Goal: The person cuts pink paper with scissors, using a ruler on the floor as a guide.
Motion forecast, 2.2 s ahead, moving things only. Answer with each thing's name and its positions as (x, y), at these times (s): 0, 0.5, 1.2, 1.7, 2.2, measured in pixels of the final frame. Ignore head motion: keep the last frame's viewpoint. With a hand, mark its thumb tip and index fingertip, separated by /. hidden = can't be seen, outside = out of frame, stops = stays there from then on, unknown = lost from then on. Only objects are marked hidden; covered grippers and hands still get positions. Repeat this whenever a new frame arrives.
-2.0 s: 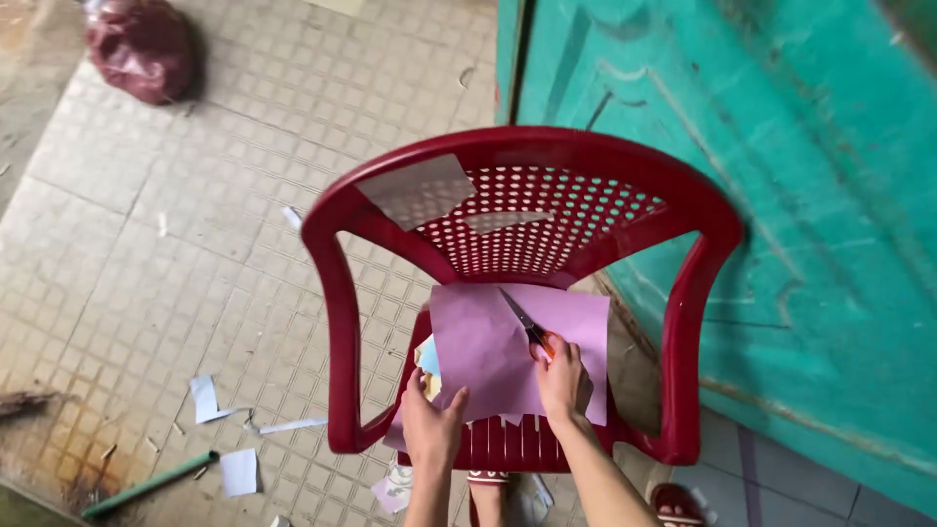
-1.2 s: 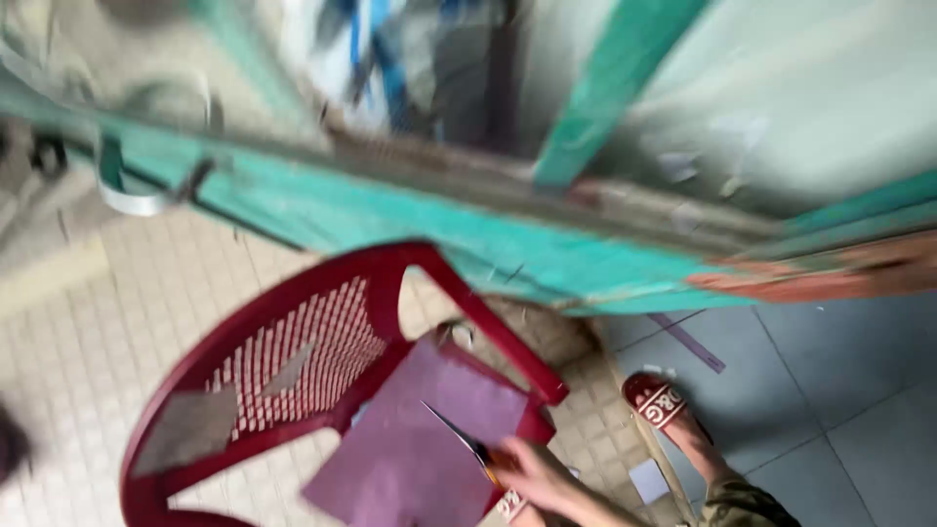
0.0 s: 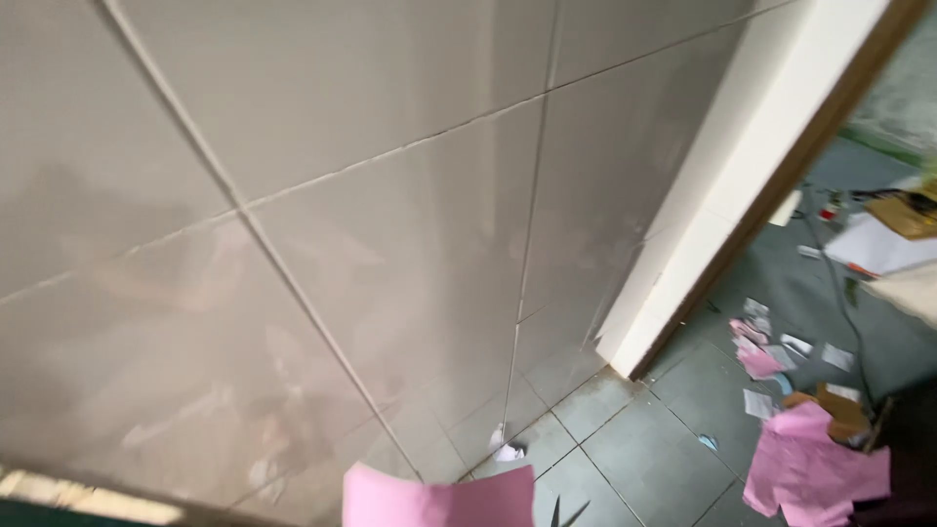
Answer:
pink rectangular paper sheet: hidden hidden (523, 466) outside outside
scissors with orange and black handles: hidden hidden (631, 409) (561, 449) outside

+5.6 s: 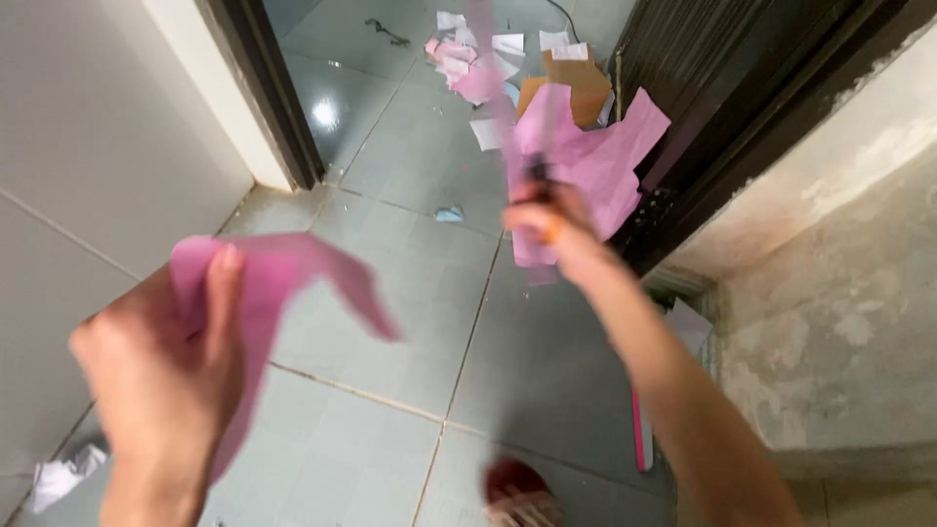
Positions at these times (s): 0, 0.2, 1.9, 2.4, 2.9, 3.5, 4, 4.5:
pink rectangular paper sheet: (263, 315) (414, 269) (462, 345) (462, 345) (462, 345) (490, 347) (485, 311) (485, 311)
scissors with orange and black handles: (537, 176) (658, 178) hidden (519, 422) (525, 322) (546, 326) (543, 338) (592, 373)
translucent pink ruler: (509, 139) (606, 152) hidden (483, 372) (510, 305) (510, 309) (502, 312) (558, 352)
left hand: (229, 253)/(192, 343) (343, 227)/(338, 264) unknown
right hand: (507, 218)/(517, 200) (603, 219)/(615, 226) unknown

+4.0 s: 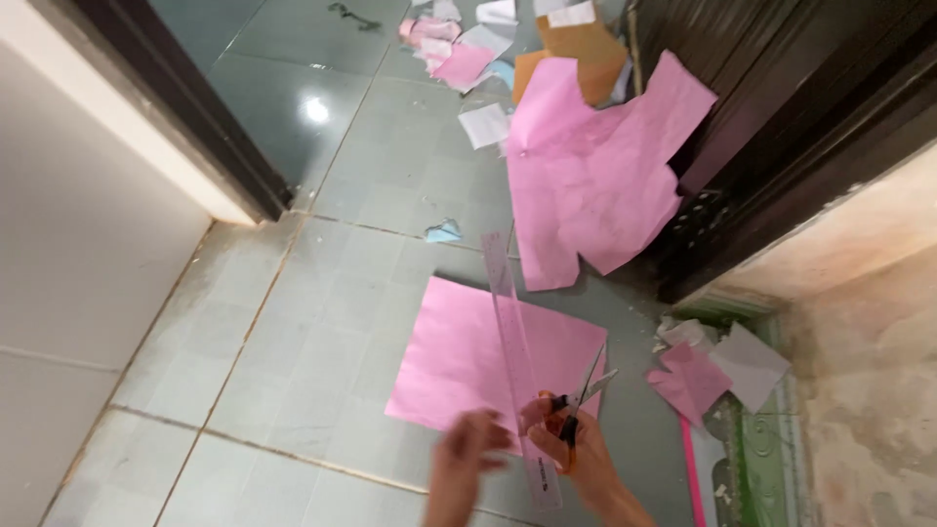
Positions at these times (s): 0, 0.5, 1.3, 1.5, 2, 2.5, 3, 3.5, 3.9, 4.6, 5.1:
pink rectangular paper sheet: (495, 366) (495, 366) (512, 366) (517, 368) (500, 377) (497, 379) (498, 385) (494, 389) (495, 401) (498, 413) (501, 415)
scissors with orange and black handles: (577, 404) (640, 428) (591, 436) (584, 438) (566, 393) (507, 397) (499, 447) (636, 411) (623, 412) (643, 413) (649, 414)
translucent pink ruler: (521, 369) (595, 402) (564, 412) (579, 391) (532, 373) (534, 375) (524, 432) (511, 438) (509, 450) (514, 459) (520, 462)
left hand: (483, 416)/(503, 420) (400, 408)/(381, 389) (444, 402)/(406, 391) (446, 411)/(411, 402) (430, 425)/(432, 414) (429, 436)/(431, 419) (415, 430)/(414, 461) (429, 447)/(425, 436) (419, 462)/(422, 451) (413, 479)/(419, 465) (419, 488)/(426, 465)
right hand: (532, 427)/(537, 409) (598, 441)/(607, 435) (563, 447)/(568, 437) (555, 443)/(549, 429) (585, 427)/(574, 396) (537, 390)/(519, 373) (523, 439)/(513, 420) (621, 427)/(635, 442) (599, 428)/(604, 427) (615, 434)/(617, 429) (618, 431)/(624, 430)

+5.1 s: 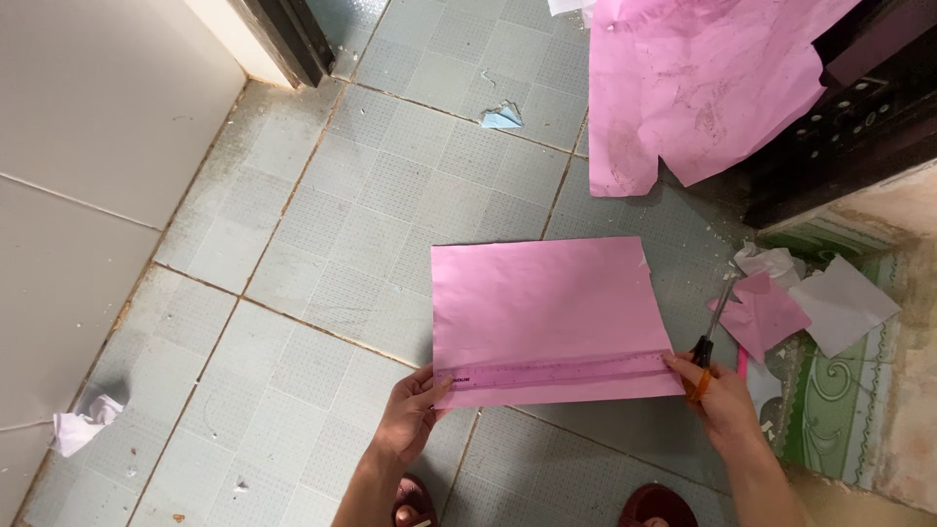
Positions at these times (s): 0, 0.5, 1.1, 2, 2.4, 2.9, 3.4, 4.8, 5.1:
scissors with orange and black handles: (706, 343) (706, 344) (647, 345) (645, 348) (644, 348) (643, 346) (538, 494) (516, 472) (516, 470)
left hand: (451, 379)/(459, 360) (447, 378)/(453, 364) (449, 381)/(450, 365) (451, 381)/(458, 367) (451, 384)/(448, 370) (448, 381)/(439, 363) stops
right hand: (667, 356)/(672, 356) (665, 362)/(670, 359) (649, 373)/(655, 381) (629, 366)/(648, 382) (629, 362)/(648, 387) (624, 367)/(648, 377) (520, 510)/outside (500, 476)/outside (501, 474)/outside

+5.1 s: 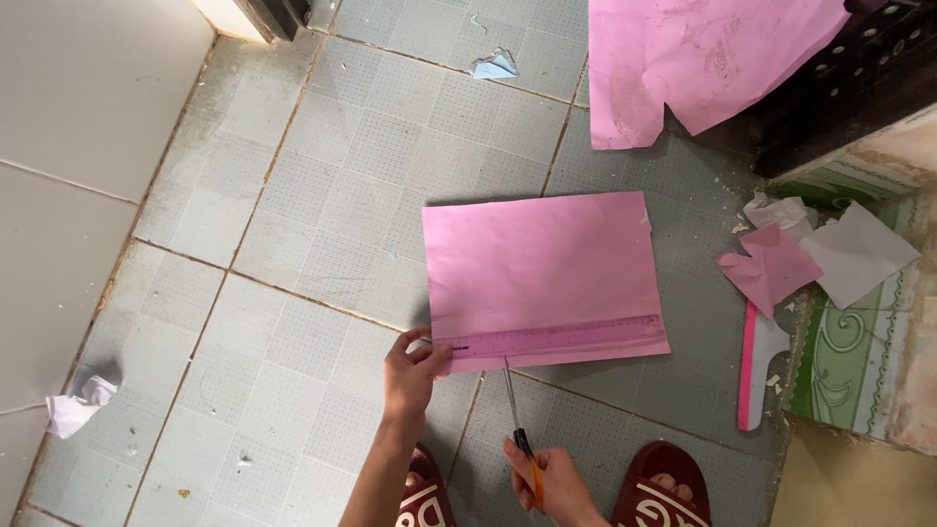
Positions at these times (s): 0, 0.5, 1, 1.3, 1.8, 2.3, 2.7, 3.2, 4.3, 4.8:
left hand: (449, 344)/(437, 331) (450, 346)/(436, 332) (449, 347)/(434, 333) (449, 348)/(435, 333) (448, 346)/(433, 332) (449, 349)/(431, 338) (449, 351)/(431, 346) (449, 353)/(425, 361) stops

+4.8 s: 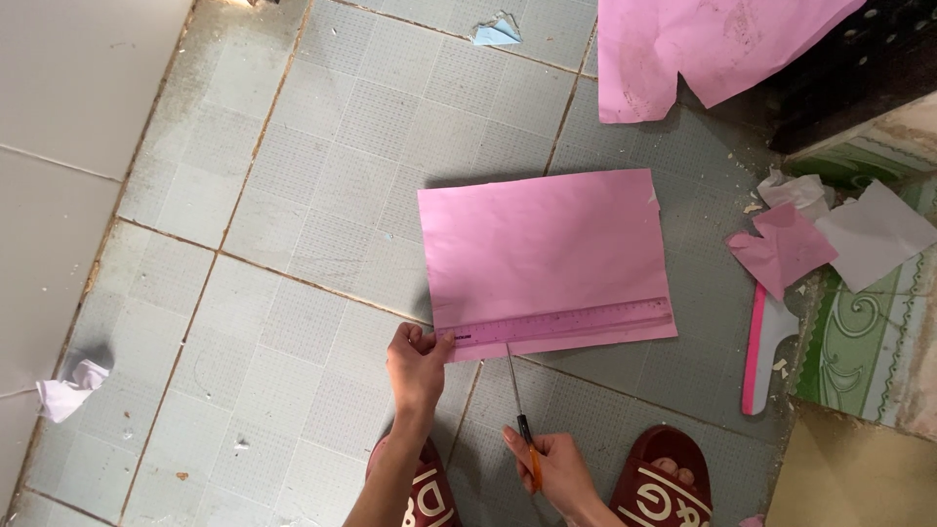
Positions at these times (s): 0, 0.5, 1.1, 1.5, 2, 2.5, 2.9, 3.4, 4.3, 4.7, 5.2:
pink rectangular paper sheet: (546, 262) (546, 262) (550, 261) (545, 276) (537, 282) (501, 279) (436, 240) (452, 244) (458, 246) stops
scissors with orange and black handles: (521, 419) (522, 418) (566, 444) (568, 361) (565, 360) (609, 362) (628, 381) (585, 386) (637, 357) (644, 362) (616, 396)
translucent pink ruler: (556, 322) (557, 322) (558, 321) (566, 336) (556, 343) (583, 319) (612, 353) (566, 361) (589, 338) (584, 350) (573, 368)
left hand: (450, 336)/(419, 347) (451, 334)/(418, 348) (454, 331)/(421, 339) (470, 360)/(470, 339) (464, 354)/(470, 346) (410, 328)/(429, 342) (448, 339)/(457, 346) (470, 357)/(475, 355) (493, 346)/(495, 341) (493, 352)/(495, 346) (488, 355)/(493, 349)
right hand: (503, 429)/(522, 477) (504, 428)/(521, 477) (547, 456)/(547, 456) (619, 361)/(581, 329) (617, 358)/(584, 331) (654, 378)/(631, 337) (667, 397)/(645, 356) (620, 383)/(601, 361) (600, 353)/(601, 359) (655, 376)/(645, 335) (668, 397)/(634, 366)

